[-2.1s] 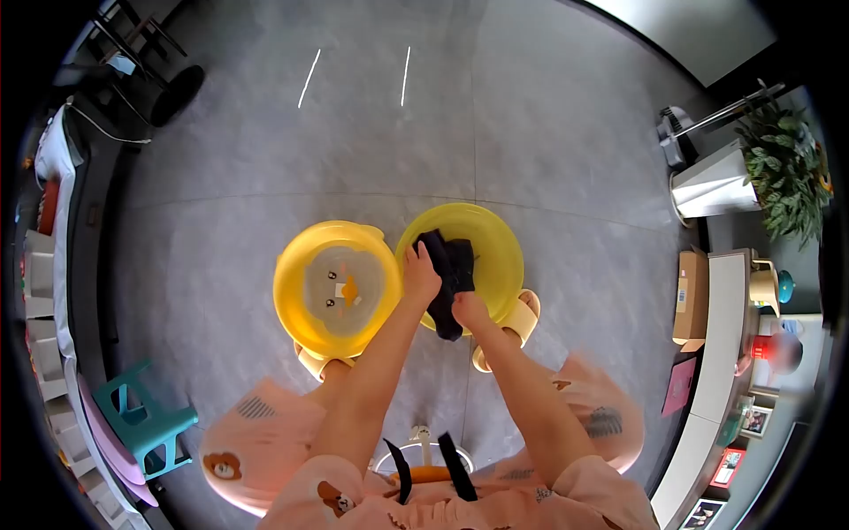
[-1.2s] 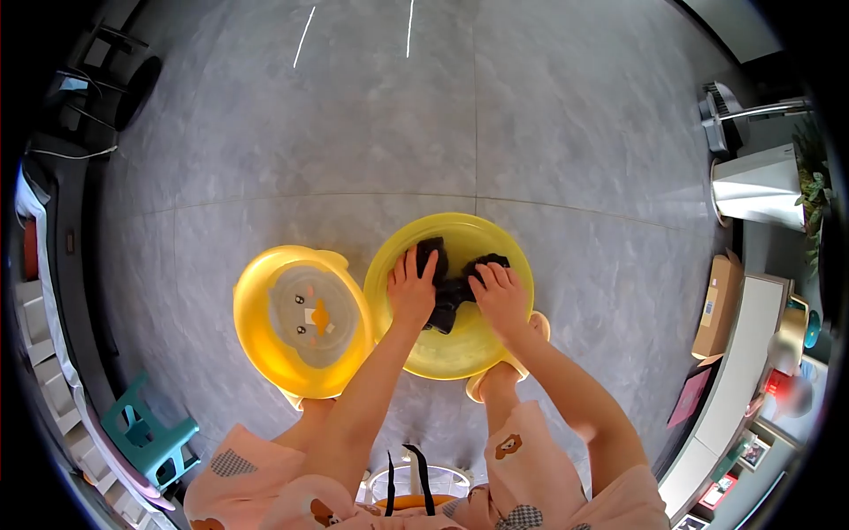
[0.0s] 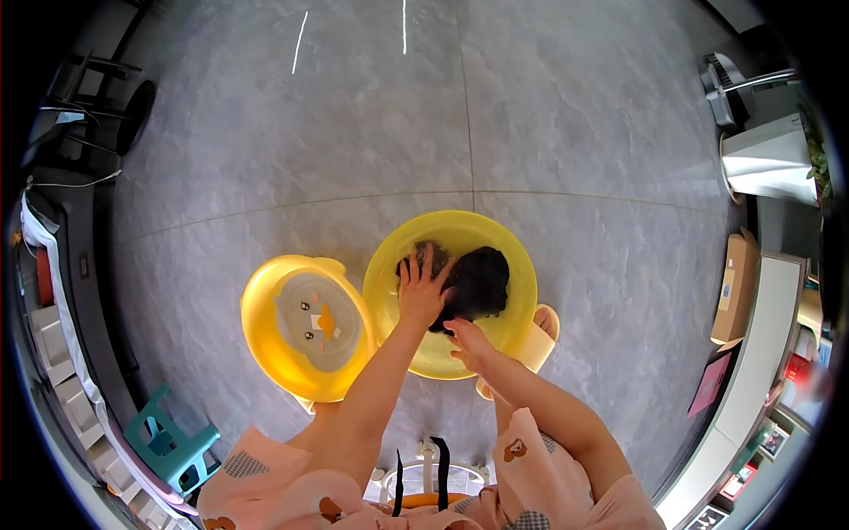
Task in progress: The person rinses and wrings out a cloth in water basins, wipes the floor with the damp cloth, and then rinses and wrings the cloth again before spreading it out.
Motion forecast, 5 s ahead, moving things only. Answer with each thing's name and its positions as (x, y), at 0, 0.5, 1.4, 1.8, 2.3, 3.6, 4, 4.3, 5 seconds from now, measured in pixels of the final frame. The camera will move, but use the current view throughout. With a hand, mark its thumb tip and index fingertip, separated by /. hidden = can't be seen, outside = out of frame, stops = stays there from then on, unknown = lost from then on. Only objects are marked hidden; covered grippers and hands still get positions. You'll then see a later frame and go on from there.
dark navy cloth: (440, 282) (452, 294) (444, 306) (432, 372) (462, 344) hidden (452, 349) (351, 341) (317, 304)
left hand: (452, 287)/(451, 259) (450, 311)/(448, 293) (420, 287)/(409, 281) (408, 362)/(420, 351) (439, 357)/(446, 340) (460, 327)/(462, 336) (435, 314)/(440, 325) (336, 334)/(335, 325) (317, 322)/(312, 299)
right hand: (445, 322)/(454, 317) (459, 286)/(446, 275) (473, 302)/(478, 295) (453, 372)/(461, 363) (471, 312)/(462, 315) (472, 310)/(452, 320) (460, 311)/(441, 325) (360, 345)/(371, 329) (334, 313)/(345, 298)

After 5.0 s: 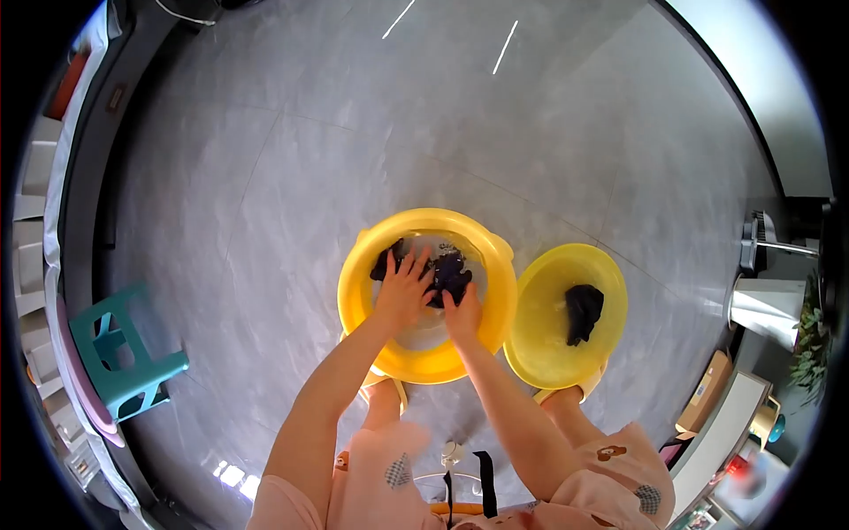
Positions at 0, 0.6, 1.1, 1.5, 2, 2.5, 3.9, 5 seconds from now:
dark navy cloth: (435, 276) (456, 294) (436, 282) (429, 284) (419, 312) (420, 290) (444, 325) (438, 316)
left hand: (431, 295)/(433, 269) (477, 320)/(460, 328) (421, 262)/(401, 248) (416, 269)/(411, 262) (364, 325)/(343, 309) (414, 272)/(402, 262) (437, 294)/(429, 310) (444, 339)/(441, 334)
right hand: (449, 292)/(465, 282) (459, 265)/(439, 273) (453, 285)/(456, 286) (451, 289)/(455, 281) (508, 324)/(515, 311) (439, 298)/(445, 267) (453, 321)/(443, 305) (444, 314)/(441, 302)

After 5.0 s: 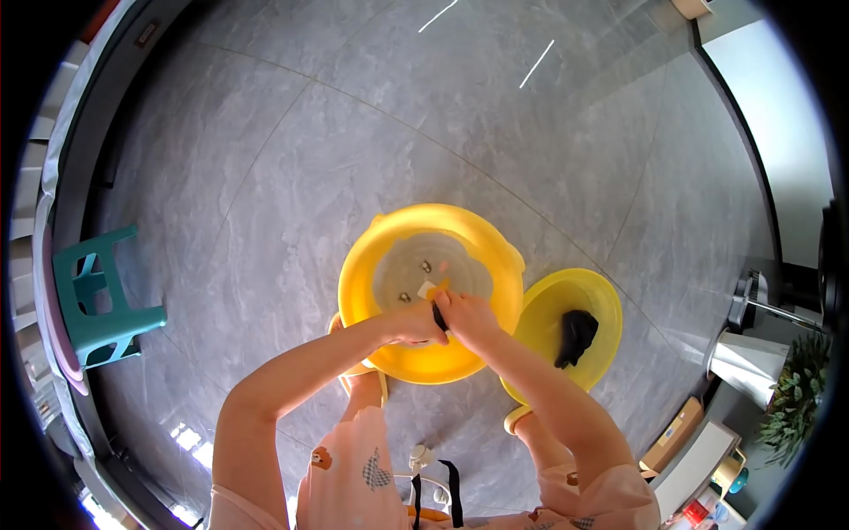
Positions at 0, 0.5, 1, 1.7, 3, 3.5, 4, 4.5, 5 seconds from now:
dark navy cloth: (439, 315) (431, 328) (454, 323) (465, 491) (328, 518) (349, 443) (339, 460) (288, 425) (366, 405)
left hand: (441, 340)/(439, 334) (428, 327)/(427, 318) (447, 338)/(446, 312) (450, 509)/(441, 486) outside (311, 460)/(303, 453) (346, 478)/(344, 468) (290, 406)/(270, 411) (389, 420)/(379, 397)
right hand: (445, 315)/(444, 302) (416, 340)/(419, 334) (442, 337)/(446, 322) (491, 486)/(475, 465) (409, 511)/(399, 512) (371, 414)/(379, 391) (371, 456)/(369, 446) (422, 433)/(420, 426) (414, 432)/(410, 426)

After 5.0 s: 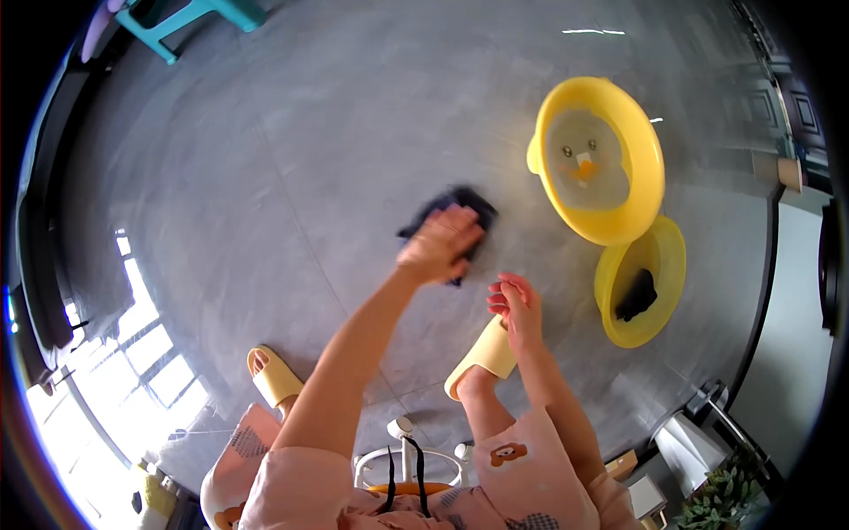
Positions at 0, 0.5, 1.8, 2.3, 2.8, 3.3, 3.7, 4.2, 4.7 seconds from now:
dark navy cloth: (451, 229) (310, 233) (202, 371) (250, 281) (193, 389) (208, 277) (170, 356) (177, 203) (191, 386)
left hand: (465, 263)/(477, 227) (336, 238)/(305, 215) (215, 370)/(194, 361) (271, 302)/(252, 272) (200, 383)/(184, 383) (229, 294)/(208, 268) (176, 349)/(163, 351) (191, 213)/(176, 190) (195, 378)/(183, 385)
right hand: (506, 284)/(501, 276) (417, 279)/(415, 273) (340, 276)/(338, 245) (325, 263)/(332, 242) (219, 308)/(223, 293) (206, 254)/(213, 247) (205, 220)/(195, 213) (203, 241)/(203, 238) (198, 279)/(181, 267)

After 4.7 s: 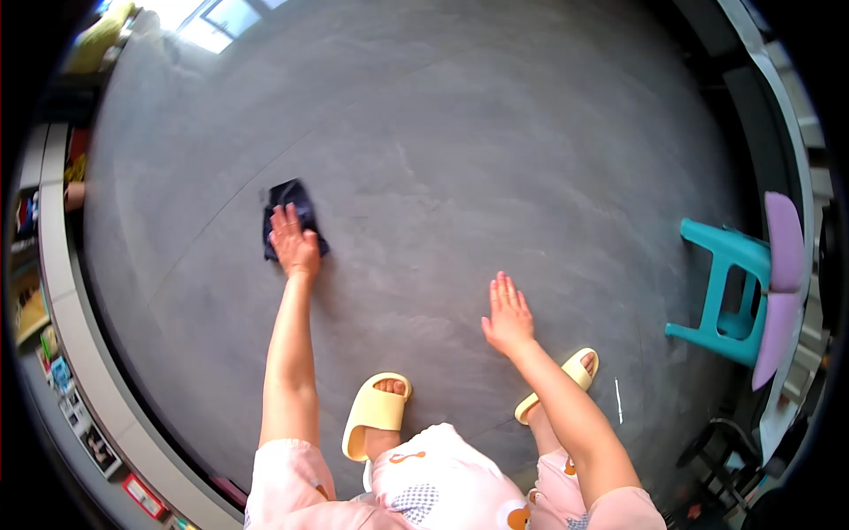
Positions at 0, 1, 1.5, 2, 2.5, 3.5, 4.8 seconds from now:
dark navy cloth: (292, 223) (267, 349) (303, 321) (325, 323) (389, 243) (419, 151) (455, 55)
left hand: (307, 231)/(288, 204) (287, 344)/(262, 334) (334, 332)/(312, 314) (350, 347)/(333, 322) (408, 290)/(407, 251) (424, 179)/(429, 148) (468, 82)/(464, 50)
right hand: (485, 318)/(496, 281) (415, 322)/(403, 292) (406, 285)/(388, 257) (405, 255)/(385, 232) (461, 144)/(448, 132) (506, 120)/(490, 105) (507, 99)/(504, 80)

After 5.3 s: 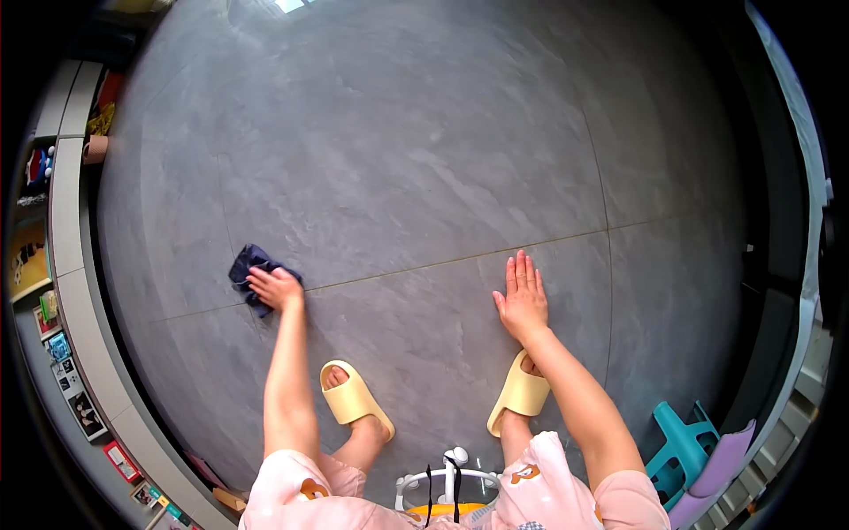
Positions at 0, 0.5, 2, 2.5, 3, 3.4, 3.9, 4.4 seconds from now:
dark navy cloth: (261, 278) (481, 211) (370, 273) (238, 345) (326, 332) (239, 295) (325, 207) (308, 205)
left hand: (272, 269)/(251, 268) (476, 249)/(495, 214) (395, 303)/(384, 268) (260, 357)/(238, 339) (340, 360)/(335, 330) (263, 298)/(238, 284) (333, 235)/(333, 201) (329, 237)/(319, 199)

